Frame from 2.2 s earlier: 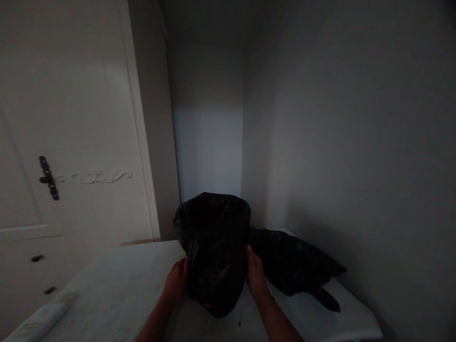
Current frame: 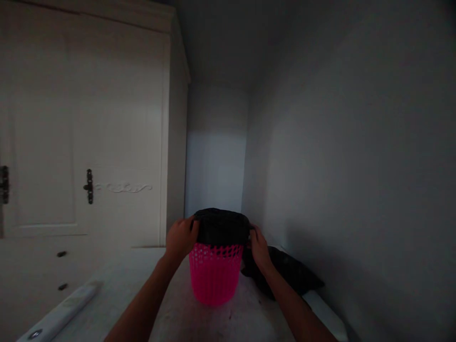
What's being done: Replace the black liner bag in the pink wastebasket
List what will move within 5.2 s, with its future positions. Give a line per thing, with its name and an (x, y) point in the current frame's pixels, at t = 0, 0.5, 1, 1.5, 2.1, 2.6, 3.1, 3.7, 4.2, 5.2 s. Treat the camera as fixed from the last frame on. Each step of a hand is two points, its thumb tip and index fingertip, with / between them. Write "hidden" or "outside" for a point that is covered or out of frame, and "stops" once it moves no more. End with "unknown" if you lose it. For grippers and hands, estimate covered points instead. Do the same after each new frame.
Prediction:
black plastic liner bag: (221, 228) (220, 228) (214, 217) (201, 199) (140, 195) (132, 235) (121, 284) stops
black plastic bag with trash: (289, 272) (289, 272) (289, 272) (289, 272) (289, 272) (289, 272) (273, 268) (257, 187) (214, 220) (218, 236)
left hand: (196, 219)/(197, 224) (201, 228)/(196, 213) (203, 236)/(198, 214) (189, 225)/(190, 215) (106, 210)/(84, 208) unknown
right hand: (251, 228)/(246, 224) (249, 215)/(245, 225) (230, 182)/(226, 182) (211, 156)/(205, 154) (205, 146)/(199, 148) (244, 214)/(245, 213) (280, 268)/(274, 264) (271, 152)/(270, 148) (231, 191)/(232, 187) (225, 221)/(230, 215)

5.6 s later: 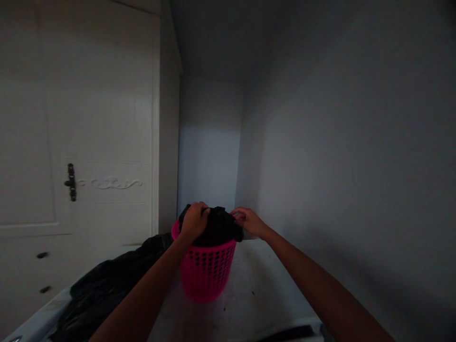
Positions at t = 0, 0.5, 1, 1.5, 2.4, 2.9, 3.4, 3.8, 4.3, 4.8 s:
black plastic bag with trash: (216, 229) (217, 228) (217, 229) (212, 223) (195, 257) (189, 253) (202, 259) (208, 246) (209, 248) (212, 259)
left hand: (208, 210)/(211, 212) (209, 215)/(210, 213) (207, 215)/(209, 208) (185, 205)/(181, 204) (140, 262)/(145, 253) (160, 234)/(163, 235) (161, 257)/(162, 245) (173, 230)/(170, 222) (182, 227)/(183, 235) (175, 255)/(174, 244)
right hand: (232, 224)/(229, 216) (234, 223)/(231, 226) (232, 222)/(231, 222) (245, 205)/(239, 209) (256, 224)/(254, 228) (223, 291)/(220, 240) (252, 231)/(246, 225) (242, 224)/(239, 217) unknown

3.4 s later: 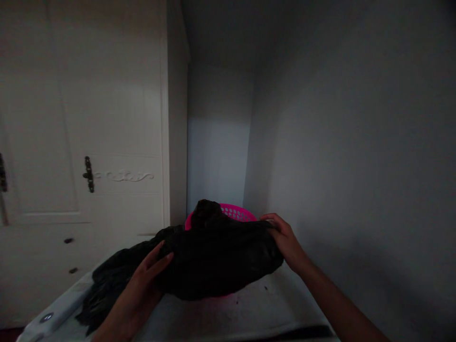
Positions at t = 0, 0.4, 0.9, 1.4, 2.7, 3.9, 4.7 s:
black plastic bag with trash: (216, 255) (221, 241) (221, 242) (223, 254) (230, 234) stops
left hand: (176, 250)/(175, 237) (185, 224)/(182, 215) (194, 220)/(195, 228) (188, 247)/(186, 237) (205, 245)/(206, 241) (207, 246)/(210, 245) (208, 246)/(210, 245)
right hand: (267, 228)/(260, 221) (255, 219)/(251, 212) unknown

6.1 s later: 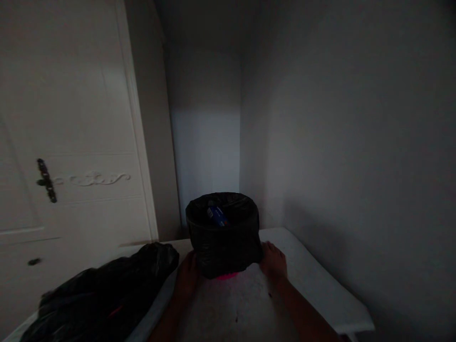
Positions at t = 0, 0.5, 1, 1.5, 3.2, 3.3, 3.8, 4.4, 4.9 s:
black plastic bag with trash: (224, 235) (224, 235) (224, 235) (224, 235) (220, 234) (219, 232) (218, 227) (216, 219) (211, 213)
left hand: (197, 254)/(201, 250) (197, 254)/(201, 250) (197, 254)/(201, 251) (197, 254)/(200, 251) (193, 258)/(195, 254) (191, 257)/(194, 254) (203, 252)/(205, 240) (200, 230)/(202, 239) (200, 228)/(210, 218)
right hand: (265, 254)/(262, 244) (265, 255)/(263, 243) (265, 255)/(262, 244) (265, 255)/(262, 244) (262, 252)/(263, 243) (261, 251)/(263, 243) (262, 245)/(261, 240) (199, 273)/(194, 253) (225, 233)/(227, 217)

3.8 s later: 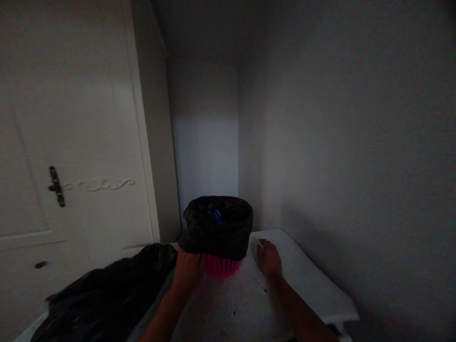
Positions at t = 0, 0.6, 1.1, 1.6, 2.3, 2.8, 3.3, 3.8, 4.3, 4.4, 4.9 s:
black plastic bag with trash: (217, 227) (215, 219) (211, 214) (214, 216) (217, 210) (214, 213) (218, 202) (217, 205) (220, 216) (215, 212) (213, 218)
left hand: (204, 250)/(205, 239) (201, 230)/(203, 238) (201, 227)/(210, 219) (200, 233)/(211, 233) (199, 234)/(207, 224) (176, 207)/(177, 211) (176, 195)/(171, 177) (196, 199)/(198, 190) (210, 229)/(205, 207) (201, 211)/(199, 204) (197, 215)/(192, 204)
right hand: (259, 245)/(258, 241) (201, 265)/(197, 248) (223, 231)/(226, 217) (248, 206)/(241, 202) (228, 168)/(215, 168) (247, 195)/(246, 195) (275, 187)/(273, 186) (226, 228)/(229, 179) (203, 219)/(189, 208) (214, 218)/(208, 183) (265, 232)/(271, 235)

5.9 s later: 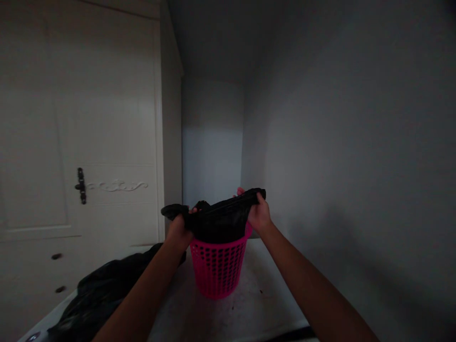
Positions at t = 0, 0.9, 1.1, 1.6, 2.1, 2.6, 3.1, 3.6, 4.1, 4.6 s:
left hand: (192, 211)/(187, 210) (221, 220)/(212, 199) (225, 227)/(222, 205) (225, 217)/(217, 204) (214, 204)/(215, 207) (218, 207)/(214, 205) (217, 208)/(212, 207) (222, 215)/(219, 210) (216, 216)/(212, 215) (215, 212)/(211, 213)
right hand: (255, 188)/(244, 192) (220, 208)/(220, 204) (219, 208)/(219, 206) (215, 226)/(213, 211) (225, 202)/(222, 204) (215, 213)/(214, 206) (218, 200)/(223, 201) (211, 203)/(212, 208) (215, 211)/(215, 217) (222, 222)/(217, 206)

